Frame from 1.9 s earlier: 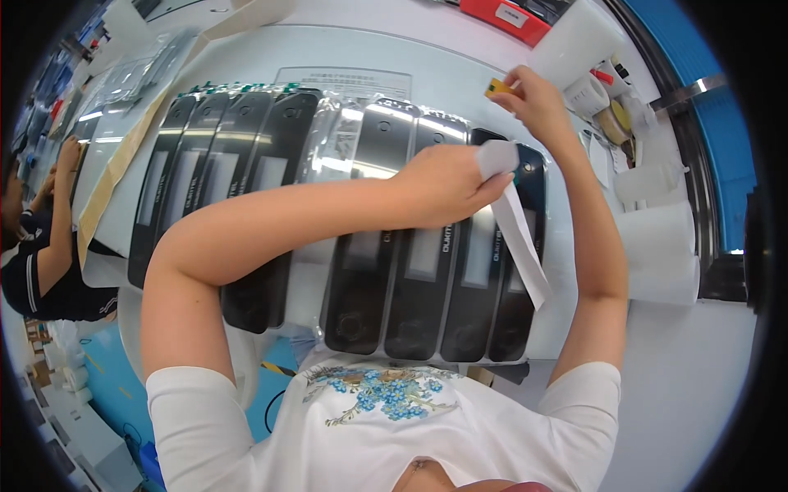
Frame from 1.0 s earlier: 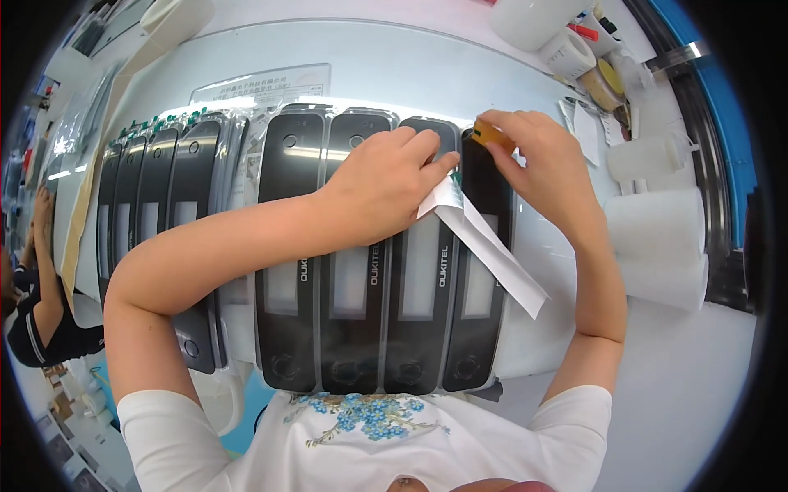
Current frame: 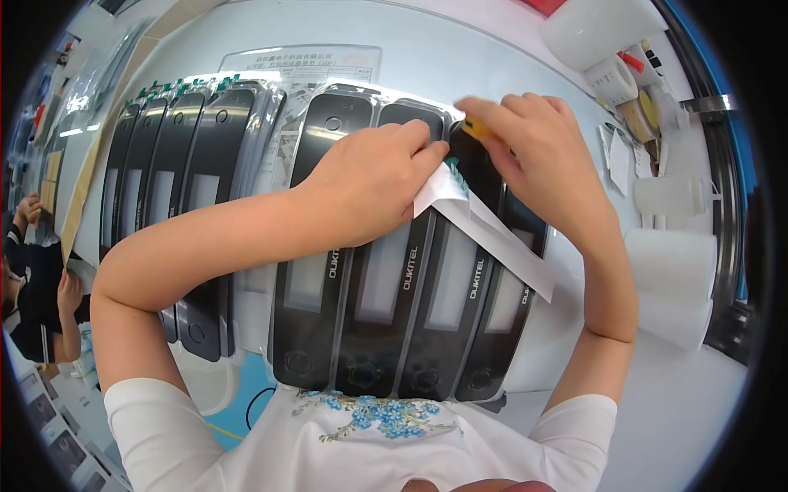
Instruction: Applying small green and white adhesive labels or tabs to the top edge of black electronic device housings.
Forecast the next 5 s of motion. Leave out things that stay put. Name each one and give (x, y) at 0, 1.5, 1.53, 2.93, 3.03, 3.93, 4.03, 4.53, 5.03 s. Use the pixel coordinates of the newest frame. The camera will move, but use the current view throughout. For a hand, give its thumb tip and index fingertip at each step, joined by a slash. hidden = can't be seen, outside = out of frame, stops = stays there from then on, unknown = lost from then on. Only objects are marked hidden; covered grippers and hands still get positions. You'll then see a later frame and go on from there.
small orange scraper card: (475, 128) (340, 90) (332, 86) (342, 92) (339, 89) (332, 97) (329, 89) (366, 99) (413, 58)
white tab backing strip: (486, 230) (382, 182) (382, 181) (389, 185) (388, 184) (392, 212) (392, 211) (391, 209) (363, 163)
left hand: (410, 189)/(440, 149) (303, 127)/(315, 104) (302, 127)/(314, 105) (306, 134)/(318, 105) (304, 133)/(314, 102) (317, 177)/(322, 128) (318, 175)/(323, 126) (314, 170)/(317, 128) (312, 120)/(324, 140)
right hand: (495, 135)/(471, 112) (360, 88)/(336, 74) (355, 86)/(331, 72) (366, 96)/(340, 76) (363, 94)/(337, 73) (359, 97)/(333, 77) (355, 94)/(328, 73) (385, 94)/(359, 70) (354, 152)/(364, 136)

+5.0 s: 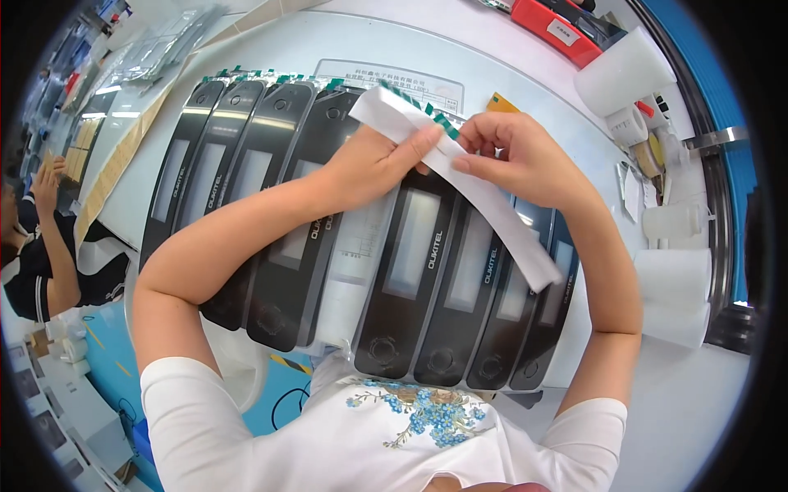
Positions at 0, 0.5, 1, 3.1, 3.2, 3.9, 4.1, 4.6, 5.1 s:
white tab backing strip: (465, 176) (484, 197) (485, 210) (512, 232) (512, 232) (513, 187) (535, 197) (550, 238) (546, 254)
small green adhesive tab: hidden (479, 123) (435, 114) stops
small green adhesive tab: hidden hidden hidden hidden hidden hidden hidden (541, 147) (527, 154)
left hand: (439, 133)/(434, 152) (429, 146)/(428, 138) (406, 170)/(431, 143) (451, 185)/(478, 164) (452, 185)/(478, 164) (498, 146)/(489, 165) (518, 149)/(508, 174) (512, 196)/(521, 178) (494, 201)/(521, 185)
right hand: (459, 166)/(462, 155) (482, 111)/(483, 126) (433, 99)/(441, 113) (483, 127)/(488, 137) (483, 127)/(489, 137) (514, 136)/(509, 147) (552, 146)/(543, 154) (547, 141)/(547, 153) (528, 144)/(533, 157)

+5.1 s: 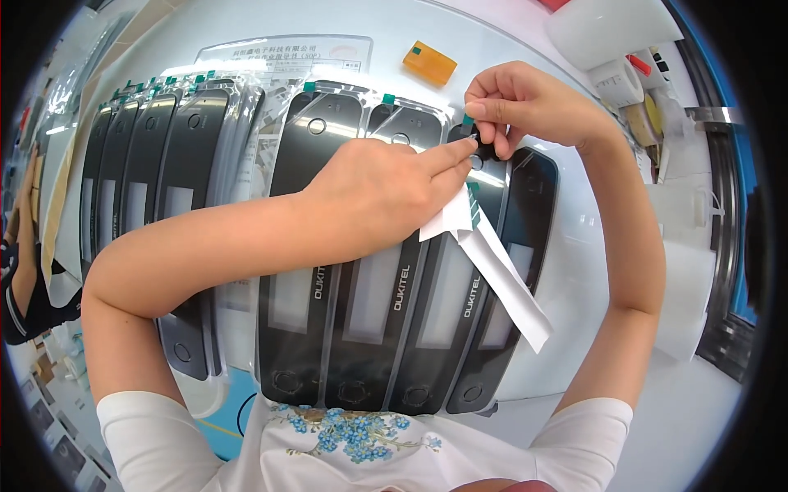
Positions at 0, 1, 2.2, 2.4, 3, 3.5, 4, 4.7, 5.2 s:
white tab backing strip: (492, 261) (494, 189) (550, 250) (546, 245) (557, 252) (470, 337) (408, 349) (340, 347) (146, 175)
clear tray of four black panels: (412, 255) (412, 255) (412, 255) (412, 255) (412, 255) (400, 253) (405, 245) (387, 266) (210, 236)
small green adhesive tab: hidden (490, 137) (524, 143) (520, 143) (522, 139) (522, 139) (522, 139) hidden hidden
left hand: (419, 191)/(456, 165) (471, 139)/(457, 175) (491, 210)/(504, 187) (494, 212)/(509, 188) (514, 222)/(531, 200) (422, 306)/(432, 305) (330, 313)/(336, 332) (238, 323)/(248, 244) (58, 225)/(86, 220)
right hand: (467, 107)/(478, 124) (504, 184)/(497, 168) (525, 139)/(529, 149) (524, 139)/(530, 150) (571, 169)/(567, 176) (556, 174)/(554, 184) (553, 170)/(556, 183) (563, 198)/(560, 198) (368, 112)/(373, 124)

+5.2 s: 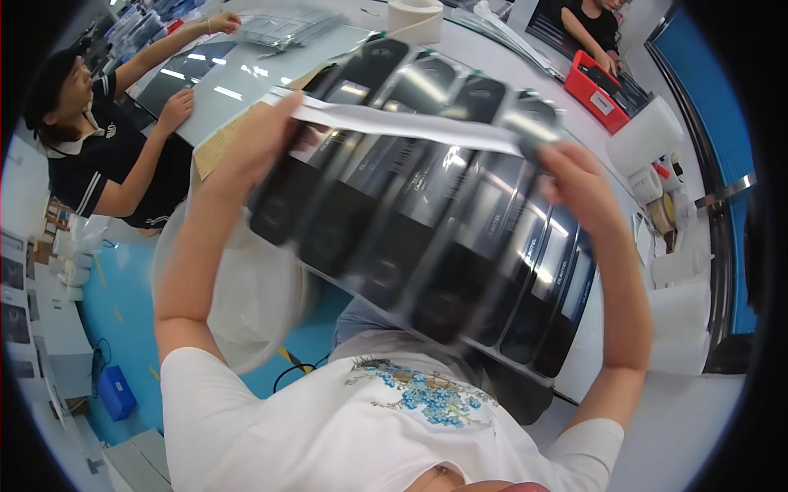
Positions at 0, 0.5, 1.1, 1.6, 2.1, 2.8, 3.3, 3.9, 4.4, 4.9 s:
white tab backing strip: (400, 124) (342, 128) (357, 124) (341, 132) (342, 129) (332, 127) (329, 123) (320, 112) (331, 112) (361, 116)
clear tray of four black panels: (400, 191) (340, 174) (336, 174) (339, 174) (338, 177) (331, 170) (334, 169) (341, 175) (345, 167) (367, 188)
clear tray of four black panels: (536, 289) (536, 289) (536, 289) (536, 289) (520, 253) (514, 266) (520, 259) (513, 270) stops
stack of trays of tabbed black panels: (336, 155) (336, 155) (336, 155) (336, 155) (336, 155) (336, 155) (336, 155) (345, 185) (349, 177) (373, 197)
long beige paper liner from a roll: (228, 138) (228, 138) (292, 82) (290, 79) (292, 89) stops
left hand: (297, 97)/(317, 117) (275, 101)/(281, 122) (291, 104)/(277, 116) (278, 107)/(274, 133) (272, 110)/(275, 121) (267, 114)/(265, 119) (262, 114)/(265, 118) (254, 117)/(258, 134) (267, 117)/(277, 119) (294, 126)/(295, 132)
right hand: (545, 147)/(538, 156) (438, 149)/(448, 169) (386, 60)/(388, 51) (346, 51)/(348, 44) (494, 135)/(496, 133) (434, 220)/(451, 214) (574, 191)/(579, 202) (404, 100)/(433, 108) (396, 95)/(434, 113) (429, 122)/(458, 128)

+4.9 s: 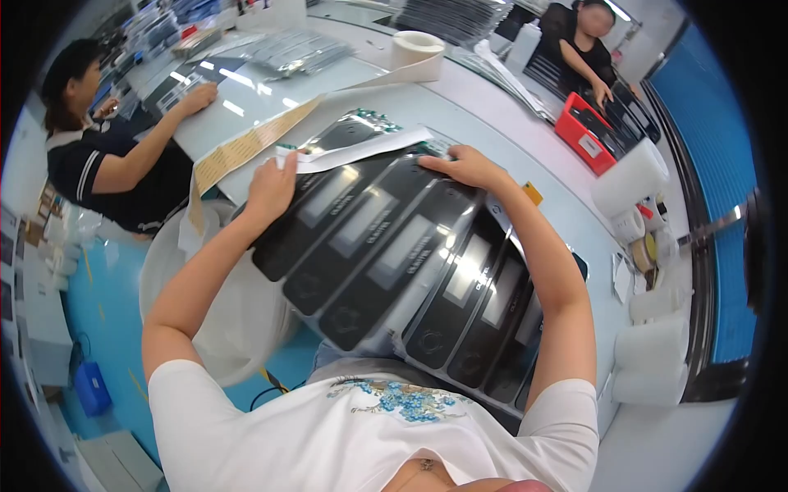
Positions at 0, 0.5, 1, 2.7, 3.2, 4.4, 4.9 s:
small orange scraper card: (532, 193) (532, 193) (532, 193) (532, 193) (595, 240) (594, 262) (596, 267)
white tab backing strip: (355, 151) (377, 263) (417, 289) (526, 364) (571, 334) (584, 309) (582, 306)
clear tray of four black panels: (355, 224) (351, 223) (353, 220) (355, 199) stops
stack of trays of tabbed black panels: (359, 232) (356, 233) (357, 230) (352, 208) stops
left hand: (290, 156)/(290, 161) (271, 298)/(303, 264) (362, 324)/(378, 298) (504, 313)/(496, 325) (570, 290)/(553, 289) (563, 284)/(565, 274) (562, 287)/(567, 276)
right hand: (418, 163)/(446, 168) (481, 152)/(490, 168) (471, 175)/(485, 189) (549, 205)/(556, 207) (592, 247)/(593, 235) (592, 273)/(592, 258) (593, 277)/(591, 256)

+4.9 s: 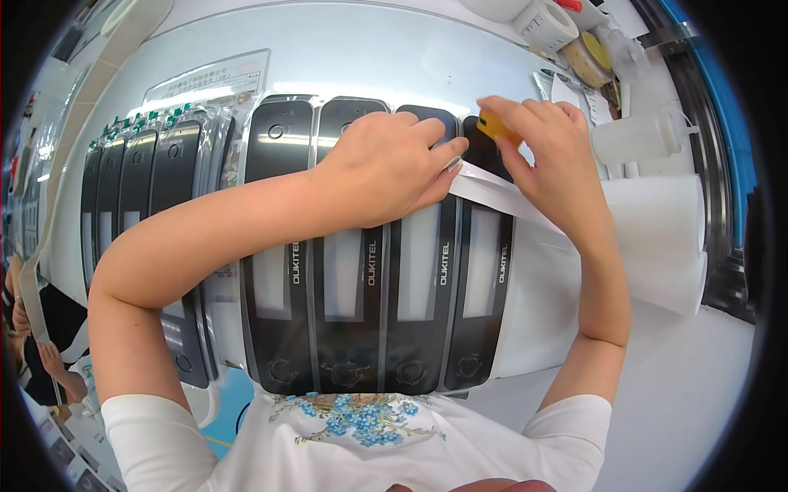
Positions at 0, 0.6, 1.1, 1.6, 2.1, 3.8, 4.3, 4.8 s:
small orange scraper card: (496, 127) (489, 120) (410, 100) (396, 98) (340, 105) (332, 53) (335, 54) hidden
white tab backing strip: (500, 193) (491, 215) (433, 155) (404, 168) (372, 165) (321, 165) (347, 174) (344, 170)
left hand: (449, 173)/(454, 148) (432, 186)/(440, 160) (388, 137)/(367, 134) (329, 148)/(322, 134) (311, 157)/(300, 145) (255, 166)/(249, 159) (242, 140)/(252, 178) (256, 150)/(254, 146)
right hand: (509, 133)/(487, 99) (507, 134)/(491, 105) (442, 107)/(414, 85) (427, 103)/(395, 76) (379, 97)/(346, 85) (357, 75)/(331, 62) (318, 153)/(330, 137) (285, 73)/(305, 83)

